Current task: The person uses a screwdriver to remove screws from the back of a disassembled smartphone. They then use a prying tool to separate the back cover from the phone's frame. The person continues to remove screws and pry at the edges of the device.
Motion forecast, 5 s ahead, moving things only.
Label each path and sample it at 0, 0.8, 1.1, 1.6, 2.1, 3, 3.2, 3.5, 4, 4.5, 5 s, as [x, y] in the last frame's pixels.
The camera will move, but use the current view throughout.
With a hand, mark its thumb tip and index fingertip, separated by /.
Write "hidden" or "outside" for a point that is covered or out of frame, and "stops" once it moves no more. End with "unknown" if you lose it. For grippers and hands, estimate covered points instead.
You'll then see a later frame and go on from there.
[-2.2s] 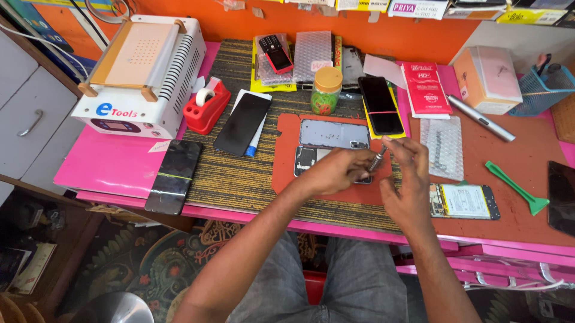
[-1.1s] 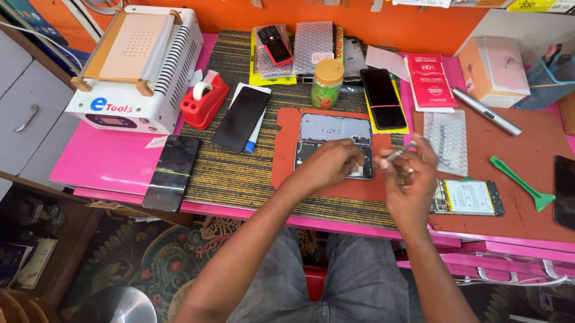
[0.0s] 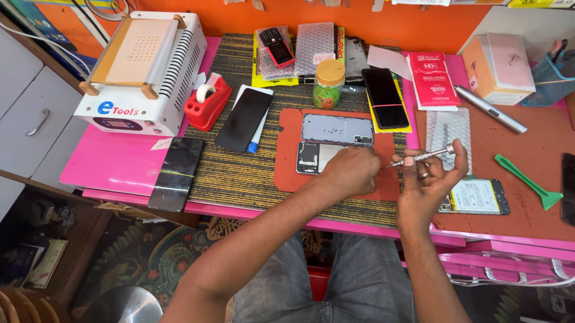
silver precision screwdriver: [420, 157] [410, 156] [412, 157] [412, 157] [412, 159] [386, 180] [378, 192] [390, 174] [393, 173] stops
left hand: [367, 180]/[365, 173] [358, 177]/[359, 172] [358, 174]/[356, 168] [348, 155]/[343, 144] [334, 138]/[330, 130] [353, 163]/[339, 138] [358, 168]/[352, 147] [361, 163]/[367, 153] [359, 164]/[360, 154] [359, 171]/[359, 159] [361, 172]/[358, 162]
right hand: [408, 158]/[454, 144] [398, 159]/[439, 139] [400, 160]/[442, 140] [402, 160]/[446, 139] [399, 166]/[403, 153] [363, 163]/[368, 157] [366, 163]/[373, 159] [369, 164]/[374, 163] [370, 167]/[374, 165] [368, 171]/[369, 170] [367, 173]/[368, 171]

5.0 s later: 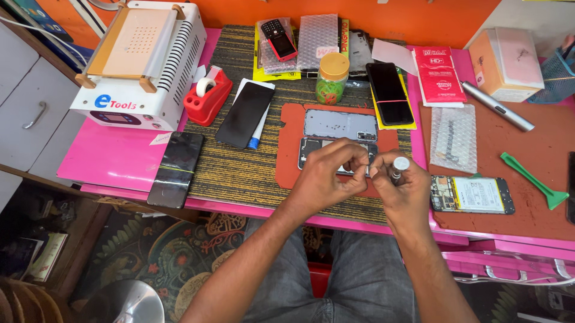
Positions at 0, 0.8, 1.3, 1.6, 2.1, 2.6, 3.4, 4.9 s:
silver precision screwdriver: [398, 169] [430, 187] [426, 166] [421, 156] [403, 158] [389, 157] [392, 152] [394, 153]
left hand: [365, 170]/[362, 161] [333, 137]/[326, 133] [314, 120]/[313, 113] [343, 153]/[346, 148] [360, 177]/[360, 170] stops
right hand: [371, 171]/[372, 169] [405, 185]/[402, 187] [415, 162]/[415, 150] [418, 152]/[449, 132] [395, 156]/[415, 132] [386, 165]/[391, 137] [383, 161]/[393, 132] [394, 156]/[412, 123]

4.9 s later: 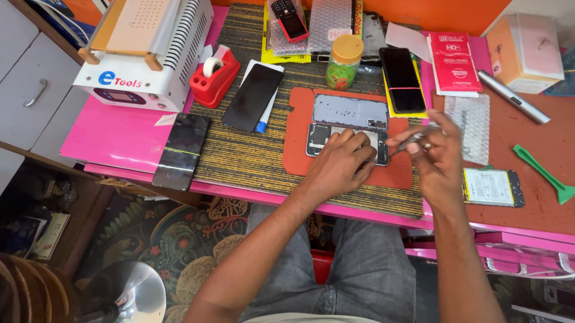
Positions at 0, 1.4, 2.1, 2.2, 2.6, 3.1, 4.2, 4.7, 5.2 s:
silver precision screwdriver: [409, 142] [424, 146] [417, 140] [417, 140] [417, 140] [417, 140] [415, 149] [440, 140] [380, 113]
opened smartphone without back cover: [347, 144] [345, 145] [347, 146] [353, 145] [364, 148] [382, 203] [356, 205] [332, 139] [334, 127]
left hand: [371, 166]/[370, 159] [371, 164]/[368, 158] [338, 160]/[323, 122] [340, 161]/[328, 118] [351, 167]/[335, 137] [375, 234]/[363, 198] [356, 224]/[353, 164] [304, 97]/[354, 102] [310, 79]/[362, 83]
right hand: [406, 145]/[427, 111] [413, 148]/[439, 127] [393, 157]/[395, 150] [390, 158]/[393, 153] [416, 152]/[412, 133] [448, 177]/[442, 158] [406, 146]/[426, 134] [433, 141]/[454, 113] [383, 122]/[381, 106]

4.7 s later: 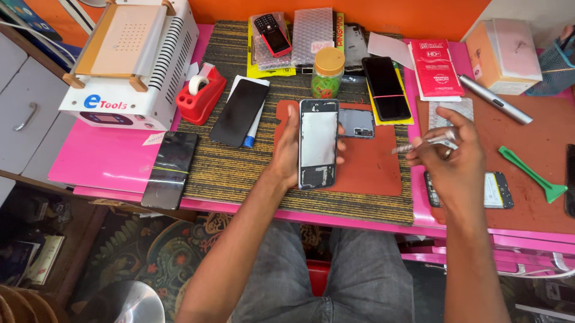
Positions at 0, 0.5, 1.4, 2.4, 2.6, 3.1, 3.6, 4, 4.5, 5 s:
silver precision screwdriver: [422, 143] [363, 118] [376, 112] [376, 99] [384, 101] [387, 103] [388, 105] [387, 109] [383, 110] [395, 105]
opened smartphone without back cover: [318, 144] [319, 133] [319, 133] [325, 128] [325, 128] [325, 126] [325, 125] [323, 127] [323, 128] [316, 138]
left hand: [288, 105]/[338, 108] [292, 87]/[344, 89] [292, 88]/[347, 85] [321, 91]/[351, 79] [323, 91]/[352, 79] [322, 90]/[354, 79] [317, 90]/[352, 80] [316, 91]/[351, 81] [314, 90]/[351, 81] [284, 86]/[348, 82]
right hand: [415, 144]/[434, 116] [366, 126]/[363, 111] [365, 112]/[367, 100] [369, 93]/[385, 105] [373, 93]/[389, 102] [375, 101]/[388, 99] [371, 110]/[393, 83] [373, 105]/[383, 95] [371, 114]/[384, 93] [382, 116]/[384, 105]

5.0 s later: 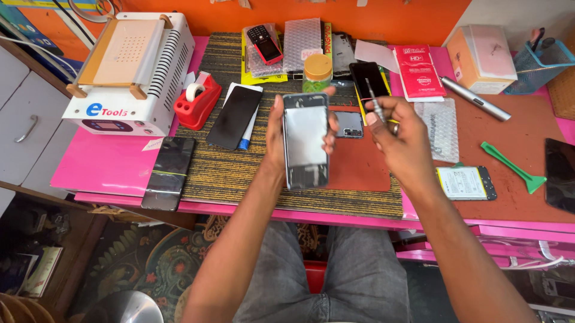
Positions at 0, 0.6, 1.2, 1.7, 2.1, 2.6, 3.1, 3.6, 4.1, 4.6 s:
silver precision screwdriver: [377, 108] [397, 137] [436, 171] [446, 189] [418, 174] [409, 214] [405, 208] [399, 204] [395, 202] [383, 144]
opened smartphone without back cover: [306, 141] [329, 194] [339, 228] [342, 236] [328, 228] [322, 218] [320, 213] [319, 212] [320, 206] [319, 167]
left hand: [275, 94]/[334, 89] [279, 140]/[371, 139] [286, 192]/[392, 168] [300, 214]/[385, 177] [276, 170]/[379, 162] [266, 177]/[375, 161] [272, 175]/[368, 160] [269, 166]/[364, 156] [286, 184]/[360, 158] [351, 118]/[356, 137]
right hand: [366, 118]/[368, 108] [377, 150]/[369, 146] [396, 181]/[402, 183] [393, 186]/[402, 185] [409, 188]/[387, 174] [407, 229]/[400, 187] [398, 211]/[393, 175] [391, 209]/[390, 174] [390, 210]/[387, 175] [384, 139]/[387, 158]

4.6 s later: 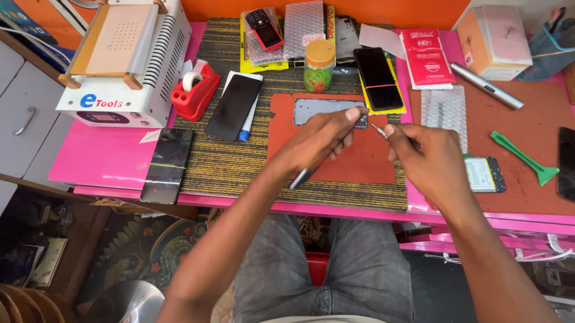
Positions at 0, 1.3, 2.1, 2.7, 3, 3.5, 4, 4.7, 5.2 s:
silver precision screwdriver: [386, 135] [382, 141] [382, 140] [384, 141] [385, 142] [385, 139] [381, 141] [371, 128] [366, 128]
opened smartphone without back cover: [319, 160] [326, 142] [326, 144] [327, 141] [326, 142] stops
left hand: [352, 108]/[358, 128] [352, 96]/[354, 130] [355, 97]/[358, 124] [351, 96]/[355, 127] [351, 96]/[354, 129] [349, 95]/[353, 131] [344, 94]/[352, 132] [339, 94]/[350, 133] [339, 95]/[344, 141]
right hand: [388, 130]/[391, 150] [370, 140]/[380, 133] [375, 134]/[385, 139] [370, 139]/[382, 134] [374, 137]/[383, 134] [374, 137]/[384, 132] [370, 144]/[376, 129] [360, 125]/[364, 118] [354, 124]/[361, 121]

